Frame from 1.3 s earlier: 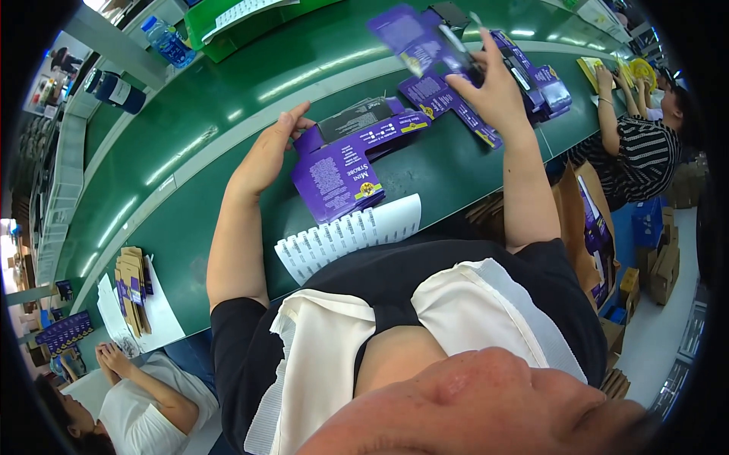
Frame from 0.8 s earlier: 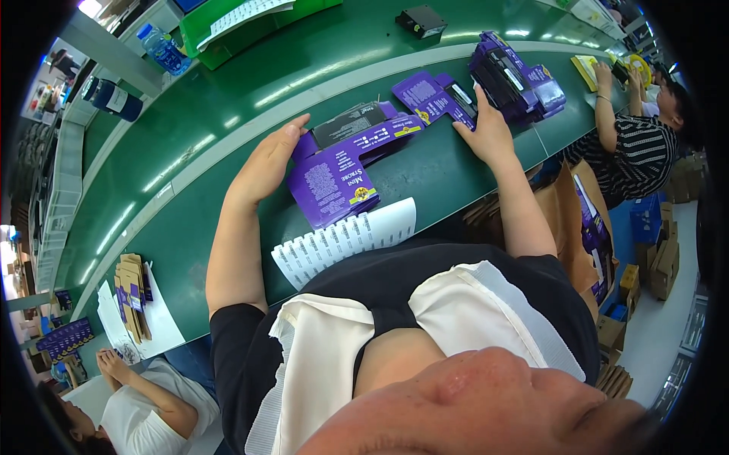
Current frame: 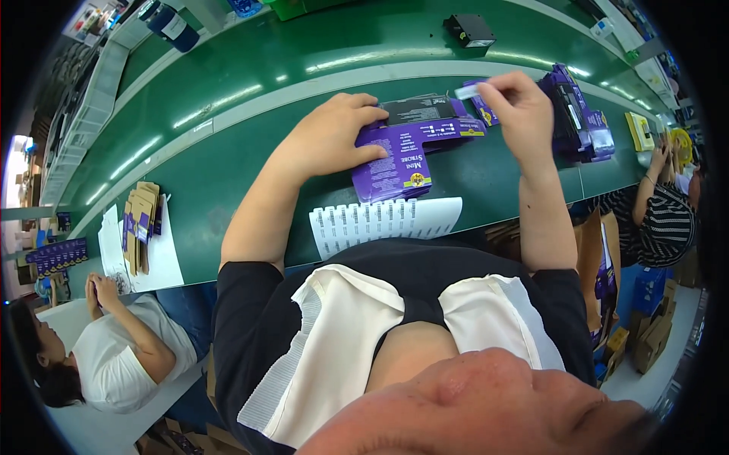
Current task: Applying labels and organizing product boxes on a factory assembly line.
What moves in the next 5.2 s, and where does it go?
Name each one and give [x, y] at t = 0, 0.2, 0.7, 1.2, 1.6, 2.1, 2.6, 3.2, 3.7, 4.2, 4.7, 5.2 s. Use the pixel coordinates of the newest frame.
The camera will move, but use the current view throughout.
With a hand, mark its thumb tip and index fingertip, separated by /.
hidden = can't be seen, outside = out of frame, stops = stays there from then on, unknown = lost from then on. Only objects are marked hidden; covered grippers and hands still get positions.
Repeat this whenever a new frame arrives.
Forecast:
flat purple product box: [402, 141] [402, 141] [402, 141] [402, 141] [402, 141] [402, 141] [402, 141] [406, 140] [509, 109] [509, 115] stops
small white barcode label: [467, 92] [420, 95] [396, 107] [395, 107] [398, 106] [398, 106] [401, 105] [405, 104] [532, 113] [526, 110] stops
white sheet of barcode labels: [385, 222] [385, 222] [385, 222] [385, 222] [385, 222] [385, 222] [385, 222] [385, 222] [385, 222] [385, 222] [404, 232] [385, 231]
left hand: [378, 149]/[378, 112] [385, 151]/[381, 117] [389, 153]/[376, 120] [388, 153]/[376, 122] [393, 146]/[385, 112] [397, 143]/[387, 111] [405, 133]/[396, 101] [389, 117]/[387, 88] [368, 91]/[380, 87] [384, 190]/[391, 162] [373, 236]/[379, 212] [361, 226]/[373, 206]
right hand: [481, 94]/[485, 88] [431, 85]/[434, 72] [407, 99]/[414, 79] [407, 100]/[414, 79] [407, 101]/[414, 79] [416, 100]/[416, 70] [422, 99]/[418, 81] [442, 141]/[432, 114] [517, 124]/[527, 114] [473, 181]/[478, 167] [443, 234]/[433, 217] [415, 227]/[407, 221]

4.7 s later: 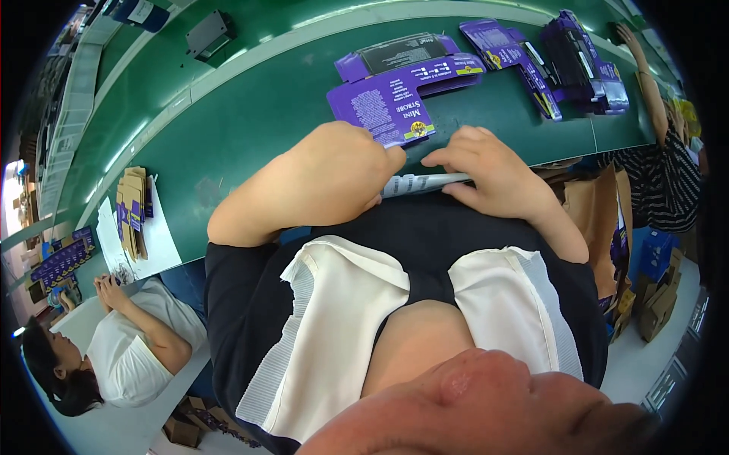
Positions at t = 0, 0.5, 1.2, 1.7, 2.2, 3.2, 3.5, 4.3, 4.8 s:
small white barcode label: hidden hidden [426, 82] [397, 24] [382, 49] [382, 52] [382, 51] [388, 50] [390, 52]
small white barcode label: hidden hidden [432, 8] outside [387, 2] [384, 5] [385, 5] [383, 7] outside
white sheet of barcode labels: [404, 184] [383, 184] [382, 175] stops
left hand: [369, 191]/[373, 164] [355, 180]/[367, 157] [401, 98]/[390, 87] [359, 52]/[355, 35] [365, 79]/[359, 69] unknown
right hand: [448, 185]/[435, 166] [416, 178]/[406, 172] [436, 84]/[448, 17] [408, 27]/outside [395, 38]/[401, 6] [393, 40]/[400, 8] [393, 41]/[400, 8] [407, 42]/[395, 7] [425, 57]/[403, 3]

